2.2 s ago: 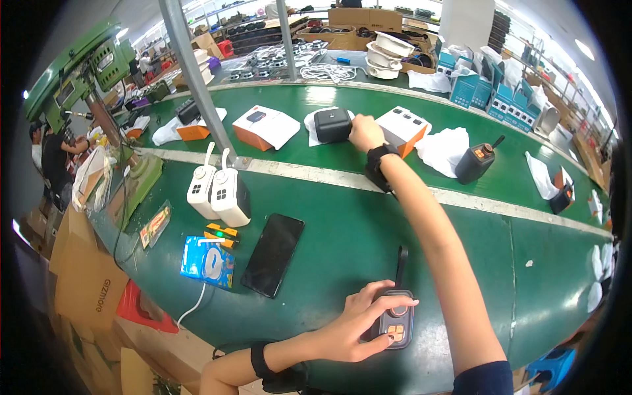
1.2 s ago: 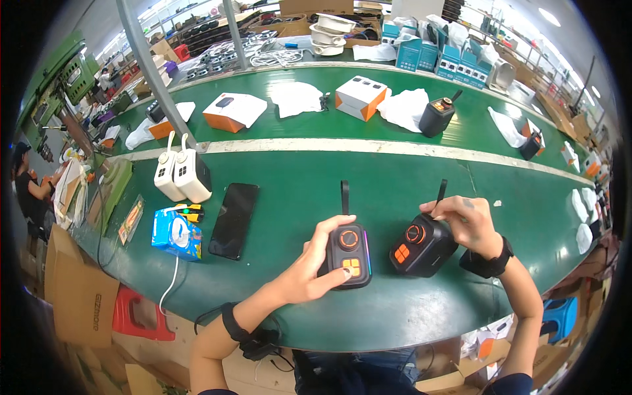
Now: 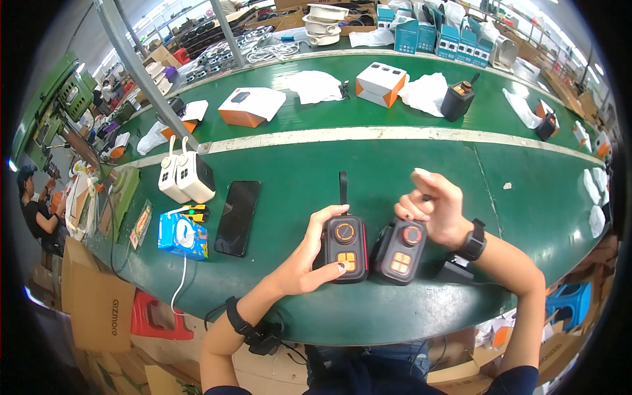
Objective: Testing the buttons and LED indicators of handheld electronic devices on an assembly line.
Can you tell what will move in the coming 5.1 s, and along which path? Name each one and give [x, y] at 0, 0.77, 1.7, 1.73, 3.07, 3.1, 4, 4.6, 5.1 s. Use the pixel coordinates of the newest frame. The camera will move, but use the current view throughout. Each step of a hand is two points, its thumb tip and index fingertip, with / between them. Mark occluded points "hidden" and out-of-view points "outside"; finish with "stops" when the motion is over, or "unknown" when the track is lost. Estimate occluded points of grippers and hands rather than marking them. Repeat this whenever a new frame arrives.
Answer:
black speaker with orange buttons: [345, 249] [348, 253] [348, 253] [348, 253] [347, 252] [348, 252] [316, 104] [318, 95] [318, 95]
black speaker with orange buttons: [402, 251] [394, 248] [393, 250] [392, 250] [391, 249] [391, 249] [384, 249] stops
black speaker with orange buttons: [173, 108] [173, 108] [173, 108] [173, 108] [173, 108] [173, 108] [173, 108] [173, 108] [242, 80]
left hand: [342, 267]/[341, 204] [350, 274]/[353, 216] [346, 274]/[347, 217] [346, 274]/[347, 217] [345, 276]/[346, 218] [345, 277]/[346, 218] [329, 116]/[300, 91] [262, 84]/[243, 62] [243, 98]/[232, 79]
right hand: [421, 168]/[437, 194] [401, 289]/[398, 257] [394, 290]/[395, 262] [394, 290]/[395, 262] [392, 288]/[396, 263] [392, 288]/[396, 263] [387, 289]/[383, 268] [386, 286]/[378, 268] [386, 291]/[378, 272]

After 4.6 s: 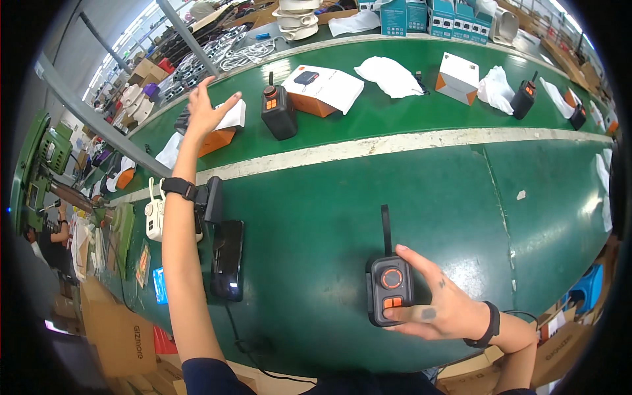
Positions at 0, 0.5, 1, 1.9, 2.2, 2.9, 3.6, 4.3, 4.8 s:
black speaker with orange buttons: [390, 290] [388, 289] [386, 280] [378, 275] [372, 273] [350, 271] [336, 268] [324, 269] [319, 268]
black speaker with orange buttons: [186, 120] [209, 112] [195, 90] [325, 274] [324, 269] [303, 264] [292, 262] [282, 262] [278, 261]
left hand: [235, 99]/[211, 77] [220, 116]/[205, 96] [220, 100]/[186, 65] [334, 306]/[321, 285] [330, 299]/[314, 284] [312, 298]/[296, 286] [301, 295]/[283, 285] [293, 294]/[273, 284] [286, 293]/[269, 272]
right hand: [395, 328]/[384, 319] [397, 329]/[385, 317] [388, 320]/[386, 303] [380, 313]/[379, 294] [376, 314]/[373, 296] [354, 310]/[350, 293] [342, 308]/[337, 291] [331, 309]/[325, 289] [329, 307]/[318, 283]

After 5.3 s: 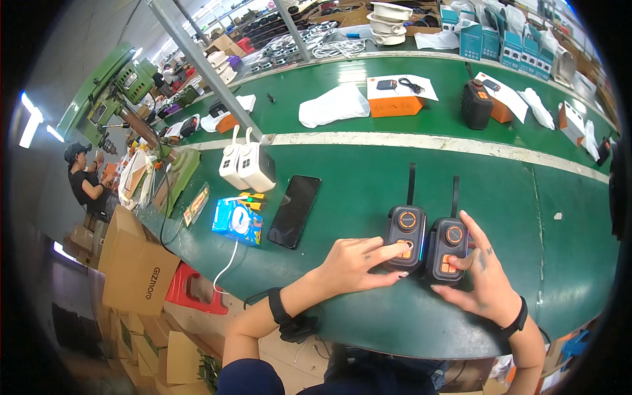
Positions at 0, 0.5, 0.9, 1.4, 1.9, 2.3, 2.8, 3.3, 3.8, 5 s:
black speaker with orange buttons: [448, 251] [438, 249] [432, 247] [429, 242] [424, 240] stops
black speaker with orange buttons: [405, 238] [397, 236] [392, 234] [386, 237] stops
left hand: [398, 274]/[409, 246] [388, 274]/[398, 256] [378, 270]/[383, 248] [378, 275]/[383, 247] [373, 277]/[382, 251] [374, 276]/[382, 251] [373, 276]/[379, 251] [373, 274]/[380, 249] [372, 266]/[376, 250] [370, 265]/[377, 248]
right hand: [438, 291]/[457, 264] [434, 291]/[448, 273] [429, 287]/[433, 267] [424, 284]/[428, 264] [423, 279]/[422, 258] [426, 278]/[422, 259] [424, 276]/[419, 256] stops

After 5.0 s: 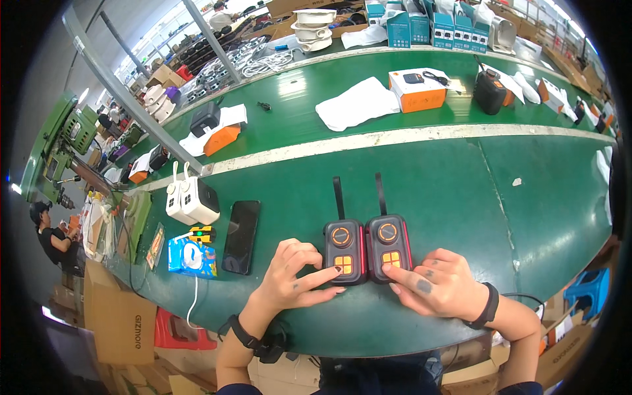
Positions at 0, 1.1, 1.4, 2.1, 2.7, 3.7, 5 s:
black speaker with orange buttons: [388, 248] [393, 248] [393, 248] [395, 250] [393, 252] [464, 124] [493, 92]
black speaker with orange buttons: [345, 252] [348, 252] [348, 253] [349, 254] [348, 255] [330, 234] [352, 138]
black speaker with orange buttons: [205, 118] [205, 118] [205, 118] [205, 118] [205, 118] [205, 118] [273, 81]
left hand: [338, 287]/[340, 271] [340, 288]/[344, 272] [342, 289]/[344, 272] [342, 289]/[343, 274] [341, 290]/[341, 274] [349, 272]/[338, 203] [294, 81]/[267, 73]
right hand: [397, 286]/[387, 267] [401, 287]/[392, 267] [402, 288]/[393, 267] [403, 290]/[395, 268] [401, 290]/[394, 270] [448, 133]/[471, 99] [338, 158]/[351, 111]

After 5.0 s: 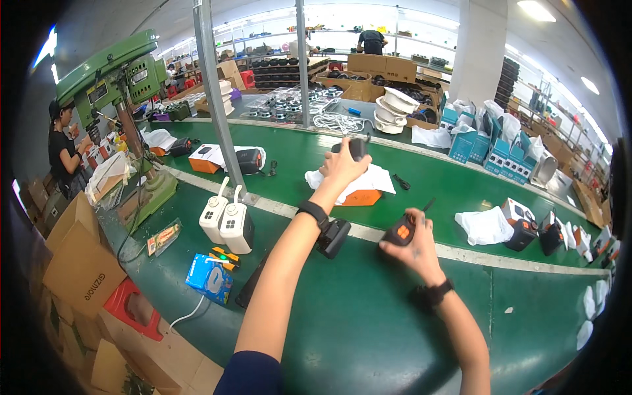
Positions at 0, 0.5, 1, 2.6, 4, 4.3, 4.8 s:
black speaker with orange buttons: [400, 233] [380, 198] [484, 246] stops
black speaker with orange buttons: [351, 151] [353, 213] [413, 258] [439, 363] [439, 354] stops
black speaker with orange buttons: [248, 161] [248, 161] [251, 163] [385, 352] [380, 345] stops
left hand: [368, 159]/[345, 139] [361, 226]/[372, 171] [280, 175]/[274, 162] [355, 378]/[375, 347] [373, 371]/[391, 333] stops
right hand: [384, 246]/[409, 211] [372, 199]/[377, 182] [383, 299]/[417, 250] [403, 369]/[430, 326] [401, 380]/[429, 338] stops

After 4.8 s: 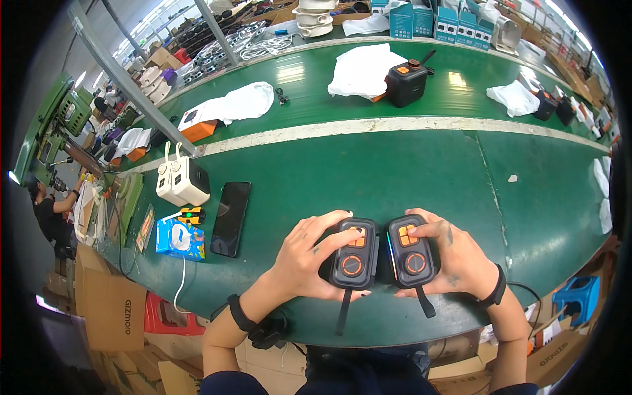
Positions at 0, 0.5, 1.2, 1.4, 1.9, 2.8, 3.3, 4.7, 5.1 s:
black speaker with orange buttons: [411, 251] [410, 252] [408, 252] [407, 252] [407, 252] [403, 256] [401, 261] stops
left hand: [363, 288]/[360, 234] [363, 289]/[360, 234] [362, 290]/[353, 233] [362, 290]/[354, 233] [362, 289]/[355, 241] [347, 293]/[356, 231] [351, 299]/[358, 238] [348, 299]/[358, 239] [346, 298]/[357, 240]
right hand: [401, 292]/[417, 231] [400, 292]/[418, 232] [399, 294]/[399, 229] [398, 293]/[401, 230] [396, 298]/[407, 240] [408, 295]/[404, 227] [404, 300]/[404, 233] stops

